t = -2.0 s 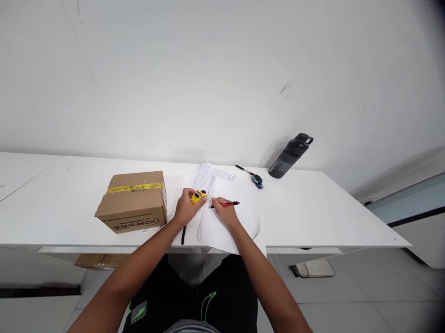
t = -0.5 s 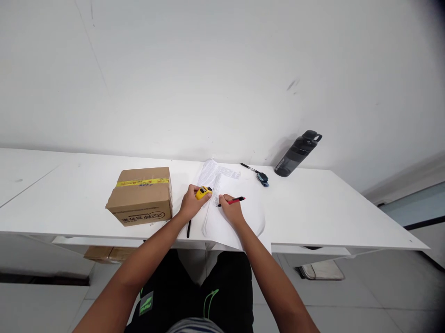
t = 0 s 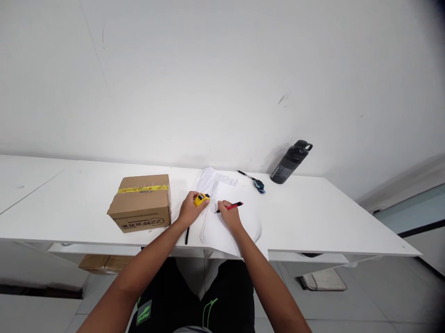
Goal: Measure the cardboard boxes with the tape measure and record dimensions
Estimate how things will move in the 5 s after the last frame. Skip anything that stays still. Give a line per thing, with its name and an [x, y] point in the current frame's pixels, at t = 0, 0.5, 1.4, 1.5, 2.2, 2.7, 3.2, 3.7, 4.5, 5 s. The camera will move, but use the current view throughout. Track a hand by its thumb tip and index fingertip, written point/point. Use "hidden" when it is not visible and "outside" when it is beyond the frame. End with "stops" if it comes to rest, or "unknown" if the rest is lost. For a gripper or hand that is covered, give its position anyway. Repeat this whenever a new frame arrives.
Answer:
yellow tape measure: [201, 199] [201, 201] [145, 245] [140, 234] [144, 229] [161, 209] [180, 186] [178, 180] [165, 229] [159, 220]
red and black pen: [230, 206] [219, 208] stops
left hand: [207, 201]/[200, 196] [204, 202]/[199, 196] [111, 260]/[134, 222] [102, 236]/[130, 216] [101, 238]/[118, 233] [113, 216]/[102, 223] [126, 195]/[120, 201] [134, 189]/[131, 201] [169, 180]/[165, 190] [169, 183]/[168, 190]
right hand: [220, 201]/[222, 211] [224, 202]/[231, 190] [134, 266]/[151, 230] [126, 250]/[147, 225] [147, 233]/[142, 214] [163, 216]/[154, 200] [180, 189]/[175, 184] [181, 184]/[173, 174] [155, 249]/[156, 228] [155, 236]/[157, 210]

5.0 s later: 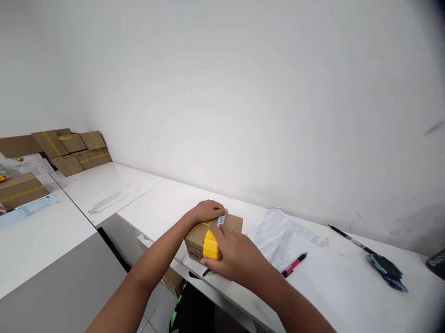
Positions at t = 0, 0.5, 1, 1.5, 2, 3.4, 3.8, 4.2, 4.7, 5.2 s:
small cardboard box with yellow tape: [213, 235] [213, 235] [213, 235] [213, 235] [219, 237] [208, 244] [211, 239] [210, 236] [207, 245] [208, 224]
yellow tape measure: [211, 244] [204, 263] [206, 265] [246, 227] [231, 216] [189, 209] [222, 222] [239, 227] [189, 212] [249, 293]
left hand: [228, 211]/[225, 217] [228, 210]/[225, 217] [224, 208]/[223, 213] [186, 189]/[186, 202] [207, 208]/[206, 222] [190, 225]/[187, 208] [191, 223]/[189, 210] [191, 222]/[189, 210] [189, 221]/[189, 210] [200, 228]/[194, 215]
right hand: [205, 259]/[211, 234] [193, 294]/[203, 257] [204, 287]/[204, 253] [274, 224]/[246, 196] [230, 212]/[228, 199] [185, 221]/[188, 206] [217, 234]/[216, 216] [236, 238]/[236, 221] [186, 223]/[187, 207] [238, 299]/[254, 276]

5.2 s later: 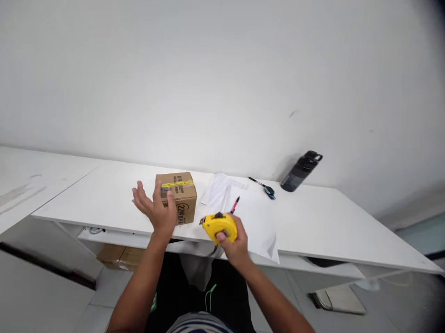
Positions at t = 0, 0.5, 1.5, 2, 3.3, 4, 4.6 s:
yellow tape measure: [220, 227] [216, 225] [223, 238] [222, 238] [223, 238] [221, 240] [193, 229]
red and black pen: [234, 205] [236, 204] [245, 208] [242, 209] [244, 207] [245, 211] [204, 211]
left hand: [171, 198]/[163, 189] [219, 225]/[219, 222] [226, 243]/[228, 230] [227, 244]/[228, 230] [227, 244]/[229, 230] [226, 245]/[227, 231] [195, 238]/[180, 213]
right hand: [215, 232]/[220, 216] [238, 203]/[234, 203] [233, 199]/[231, 209] [230, 204]/[233, 213] [232, 204]/[233, 213] [235, 203]/[234, 210] [190, 244]/[189, 222]

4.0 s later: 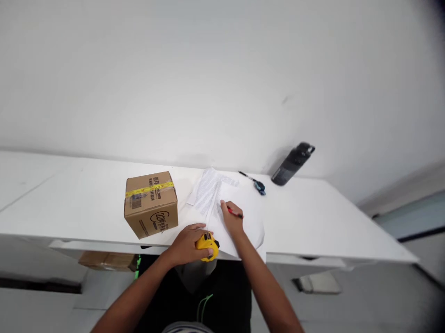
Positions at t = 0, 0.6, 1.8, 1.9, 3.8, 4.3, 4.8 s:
small cardboard box with yellow tape: [151, 203] [151, 203] [157, 209] [156, 209] [129, 208] [131, 232] [134, 226]
yellow tape measure: [207, 246] [168, 248] [182, 185] [182, 185] [195, 223] [93, 207] [142, 207]
red and black pen: [234, 213] [202, 212] stops
left hand: [213, 252]/[214, 235] [168, 261]/[148, 233] [131, 198]/[126, 211] [129, 197]/[125, 210] [112, 231]/[103, 199] [77, 233]/[80, 213] [89, 223]/[93, 210]
right hand: [224, 203]/[223, 210] [165, 265]/[168, 233] [183, 189]/[191, 173] [183, 190]/[191, 174] [191, 234]/[197, 222] [87, 218]/[96, 199] [133, 219]/[143, 205]

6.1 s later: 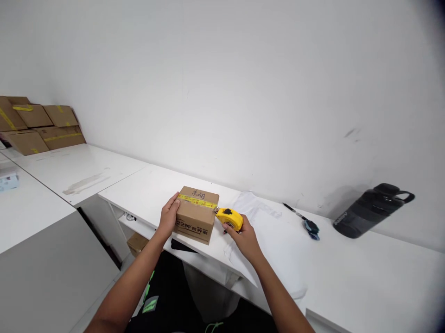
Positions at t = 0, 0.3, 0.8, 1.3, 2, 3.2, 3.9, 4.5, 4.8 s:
small cardboard box with yellow tape: [195, 214] [198, 210] [201, 193] stops
yellow tape measure: [229, 219] [229, 238] [227, 307] [193, 271] [217, 222] [220, 227] [221, 227] [217, 224] [215, 220]
red and black pen: [230, 224] [230, 224] [230, 224] [230, 224] [271, 224] [263, 236] stops
left hand: [178, 200]/[178, 193] [177, 200]/[178, 192] [199, 224]/[194, 204] [191, 245]/[205, 255] [225, 227]/[220, 225] [224, 234]/[228, 221] [229, 232]/[226, 228] [225, 225]/[224, 225] [224, 222]/[221, 222]
right hand: [225, 223]/[230, 216] [222, 242]/[228, 238] [243, 311]/[220, 297] [198, 276]/[193, 282] [254, 209]/[253, 213] [248, 225]/[247, 237] [249, 226]/[250, 238] stops

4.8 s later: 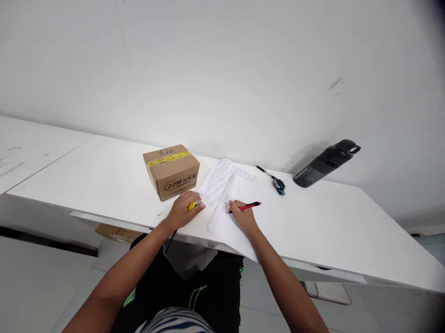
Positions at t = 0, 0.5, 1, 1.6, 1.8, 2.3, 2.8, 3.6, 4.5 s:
small cardboard box with yellow tape: [171, 171] [171, 171] [171, 171] [171, 171] [171, 171] [180, 199] [183, 208] [187, 204] [174, 205]
yellow tape measure: [193, 204] [192, 203] [193, 206] [210, 248] [220, 243] [222, 219] [151, 184] [219, 195] [174, 170]
red and black pen: [245, 207] [251, 208] [225, 191] [220, 189] stops
left hand: [203, 205]/[200, 205] [202, 202]/[199, 203] [201, 207]/[198, 206] [211, 290]/[212, 222] [179, 202]/[177, 167] [165, 219]/[168, 193] [156, 208]/[145, 185] [156, 203]/[154, 185] [142, 190]/[132, 174]
right hand: [230, 201]/[231, 212] [238, 196]/[236, 203] [235, 199]/[235, 189] [226, 237]/[205, 233] [235, 241]/[213, 230] [215, 226]/[233, 200] [154, 194]/[147, 172] [214, 206]/[226, 176] [166, 176]/[180, 162]

